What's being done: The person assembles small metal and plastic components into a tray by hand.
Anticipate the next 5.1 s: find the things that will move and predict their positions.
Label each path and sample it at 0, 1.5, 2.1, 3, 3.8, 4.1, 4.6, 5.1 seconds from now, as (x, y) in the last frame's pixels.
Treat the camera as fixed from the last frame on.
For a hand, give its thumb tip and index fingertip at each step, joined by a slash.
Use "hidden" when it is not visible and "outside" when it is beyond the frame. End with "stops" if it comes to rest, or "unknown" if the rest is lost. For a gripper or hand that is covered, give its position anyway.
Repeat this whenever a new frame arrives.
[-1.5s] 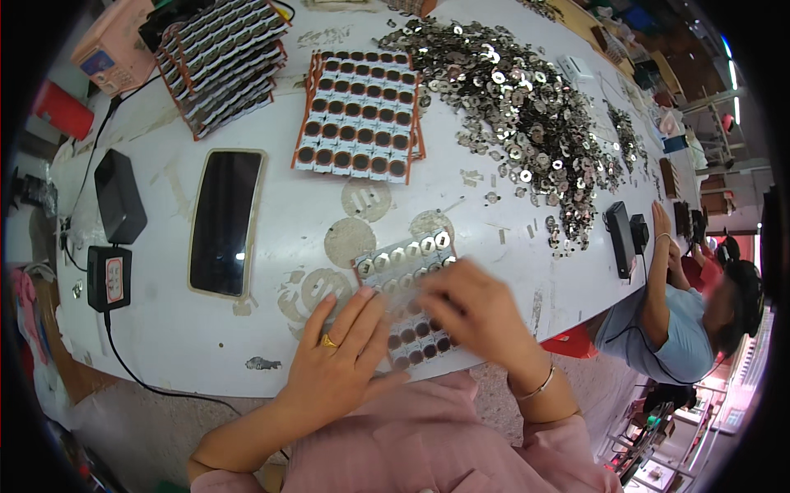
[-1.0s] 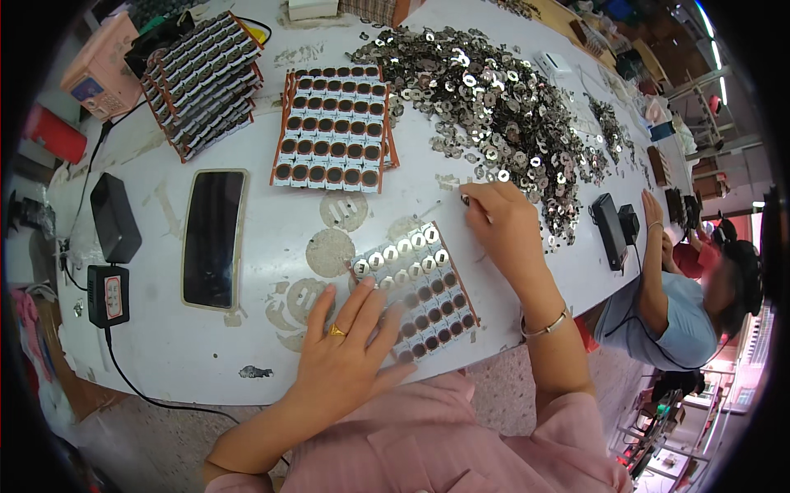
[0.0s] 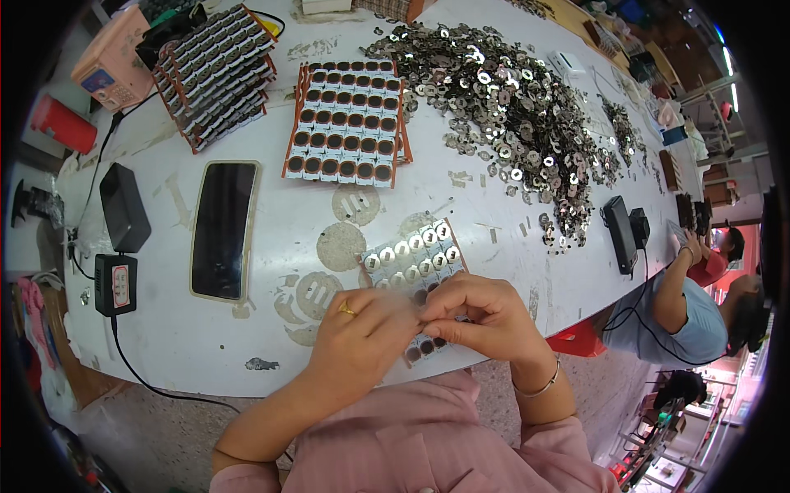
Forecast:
small silver metal disc: hidden (548, 221) (469, 278) (436, 295) (434, 298) hidden hidden hidden
small silver metal disc: hidden hidden hidden hidden hidden hidden (497, 236) (451, 289)
left hand: (406, 332)/(411, 316) (413, 370)/(411, 313) (413, 371)/(412, 312) (422, 336)/(418, 309) (423, 366)/(412, 310) stops
right hand: (430, 328)/(426, 313) (548, 228)/(551, 211) (473, 284)/(471, 246) (449, 298)/(445, 290) (444, 303)/(445, 288) (522, 210)/(522, 188) (501, 246)/(503, 231) (463, 295)/(459, 280)

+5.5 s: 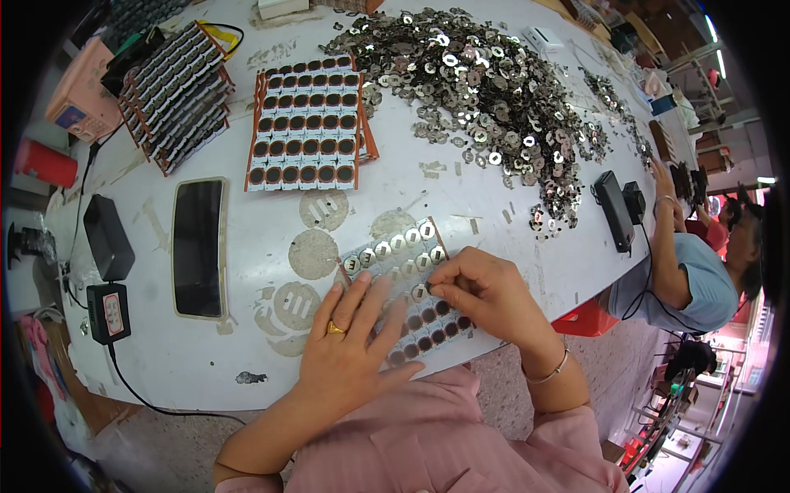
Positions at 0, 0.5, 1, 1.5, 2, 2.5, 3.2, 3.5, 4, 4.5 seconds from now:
small silver metal disc: (431, 288) (433, 286) (437, 305) (437, 305) (437, 305) hidden hidden hidden hidden hidden
small silver metal disc: hidden hidden (453, 178) (442, 190) (445, 215) (417, 304) (446, 297) (445, 297) (442, 297) (449, 296)
left hand: (414, 366)/(397, 308) (412, 364)/(398, 306) (409, 376)/(399, 320) (406, 380)/(393, 329) (410, 359)/(397, 315) (409, 319)/(404, 308) (427, 370)/(428, 313) stops
right hand: (438, 295)/(435, 278) (437, 296)/(439, 279) (466, 196)/(458, 177) (461, 208)/(446, 190) (451, 242)/(449, 214) (428, 300)/(417, 290) (457, 294)/(453, 287) (454, 301)/(450, 288) (450, 306)/(452, 292) (457, 312)/(454, 287)

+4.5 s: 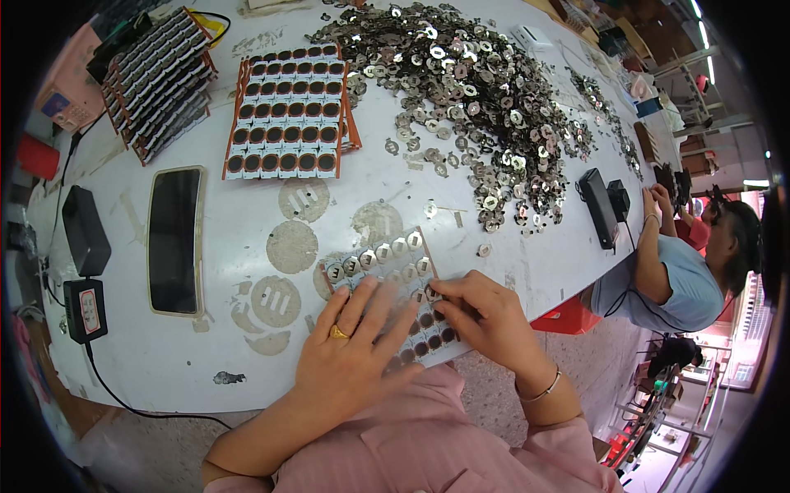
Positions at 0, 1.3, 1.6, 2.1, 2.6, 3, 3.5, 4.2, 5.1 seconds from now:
orange-edged component tray with silver discs: (391, 302) (381, 289) stops
small silver metal disc: (432, 292) (428, 273) stops
small silver metal disc: (431, 210) (424, 307) (373, 329) (370, 330) (368, 332) (366, 333) hidden hidden hidden
small silver metal disc: (483, 250) (483, 250) (483, 250) (483, 250) (483, 250) (483, 250) (455, 271) (388, 324) hidden
left hand: (412, 367)/(411, 308) (379, 368)/(353, 292) (384, 371)/(360, 290) (385, 372)/(360, 290) (380, 367)/(356, 291) (379, 369)/(354, 291) (389, 371)/(375, 306) (381, 375)/(368, 336) (383, 369)/(376, 338)
right hand: (441, 308)/(438, 283) (434, 306)/(420, 283) (386, 332)/(378, 320) (377, 345)/(373, 336) (374, 347)/(372, 332) (484, 267)/(483, 231) (467, 280)/(464, 267) (401, 330)/(394, 312) (454, 264)/(450, 244)

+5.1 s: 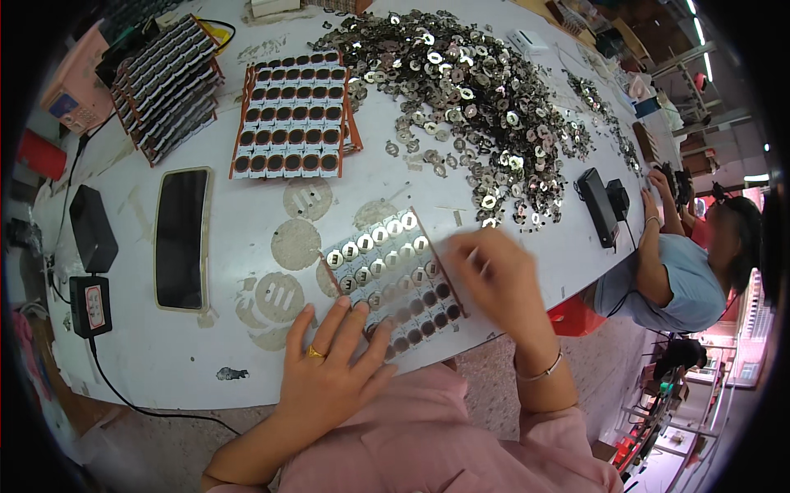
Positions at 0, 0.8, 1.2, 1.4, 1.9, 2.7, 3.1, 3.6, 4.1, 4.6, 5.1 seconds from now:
small silver metal disc: hidden (432, 195) (401, 321) (392, 330) (393, 321) hidden hidden hidden hidden hidden hidden
small silver metal disc: hidden hidden (462, 228) (462, 228) (462, 228) (462, 228) (455, 251) (462, 256) (413, 302) (409, 301) hidden
left hand: (385, 367)/(378, 335) (383, 369)/(376, 331) (382, 335)/(381, 314) (377, 338)/(375, 325) (389, 371)/(380, 336) (388, 369)/(385, 332) (380, 366)/(376, 329) (388, 357)/(396, 321) (390, 358)/(389, 325) (392, 356)/(393, 320) (387, 359)/(397, 319)
right hand: (454, 262)/(449, 241) (447, 199)/(441, 172) (415, 316)/(398, 300) (402, 336)/(390, 319) (411, 324)/(404, 317) (473, 248)/(471, 220) (465, 254)/(454, 236) (476, 259)/(468, 246) (432, 301)/(426, 291) (416, 303)/(419, 290) (488, 245)/(491, 226)

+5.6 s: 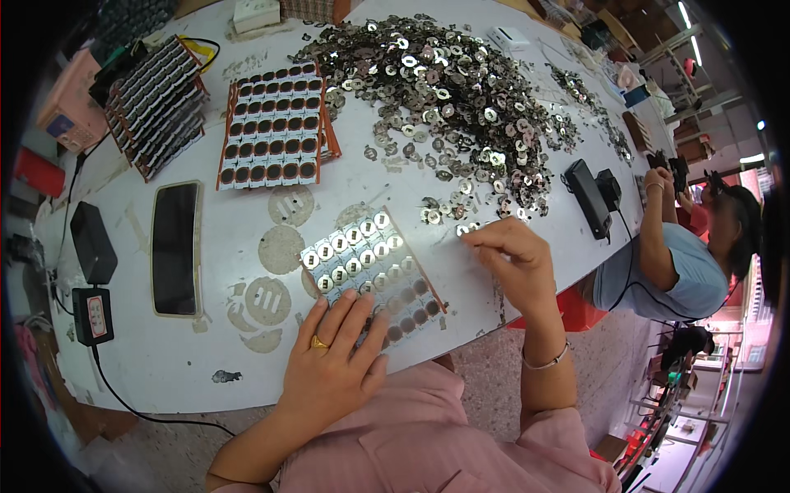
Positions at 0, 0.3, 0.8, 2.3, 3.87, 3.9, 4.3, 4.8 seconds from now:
small silver metal disc: (467, 239) (431, 285) (406, 297) hidden hidden hidden hidden hidden
small silver metal disc: hidden hidden hidden (425, 213) (416, 293) stops
left hand: (376, 358)/(382, 319) (392, 352)/(396, 313) (391, 351)/(393, 313) (391, 349)/(391, 318) (389, 348)/(401, 309) (389, 348)/(400, 309) (391, 349)/(401, 308) (371, 315)/(370, 295)
right hand: (478, 253)/(467, 235) (436, 290)/(425, 273) (413, 299)/(412, 292) (446, 227)/(433, 202) (425, 303)/(425, 286) (426, 304)/(426, 286) (441, 225)/(430, 203) (389, 306)/(379, 287)

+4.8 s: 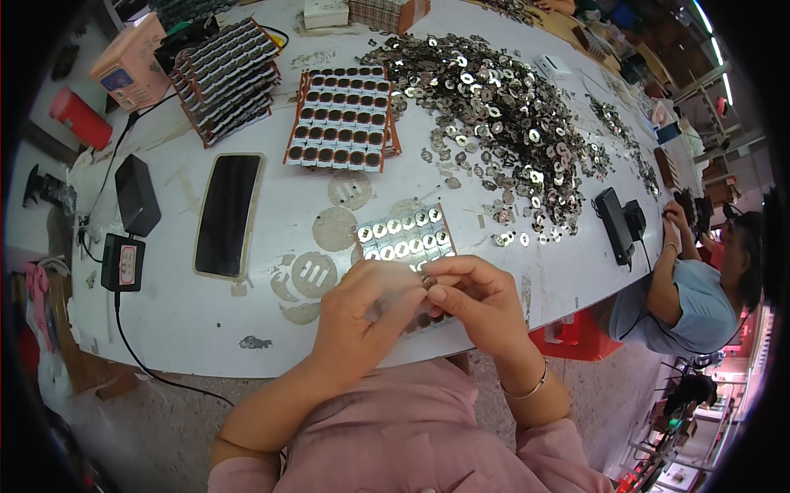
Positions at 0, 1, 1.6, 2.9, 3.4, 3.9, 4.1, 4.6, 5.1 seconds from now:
small silver metal disc: (428, 282) (408, 304) (393, 332) hidden hidden hidden hidden hidden hidden
small silver metal disc: hidden hidden hidden hidden hidden hidden hidden (446, 188) (406, 313)
left hand: (412, 297)/(414, 279) (366, 299)/(369, 298) (373, 325)/(377, 313) (385, 356)/(384, 329) (381, 352)/(382, 337) (384, 350)/(380, 335) (380, 350)/(384, 333) (380, 346)/(396, 326) (393, 334)/(399, 324)
right hand: (429, 293)/(422, 275) (415, 314)/(415, 303) (405, 337)/(399, 329) (417, 331)/(411, 320) (404, 331)/(401, 316) (407, 332)/(410, 320) (411, 338)/(410, 321) (459, 200)/(451, 176) (416, 329)/(413, 311)

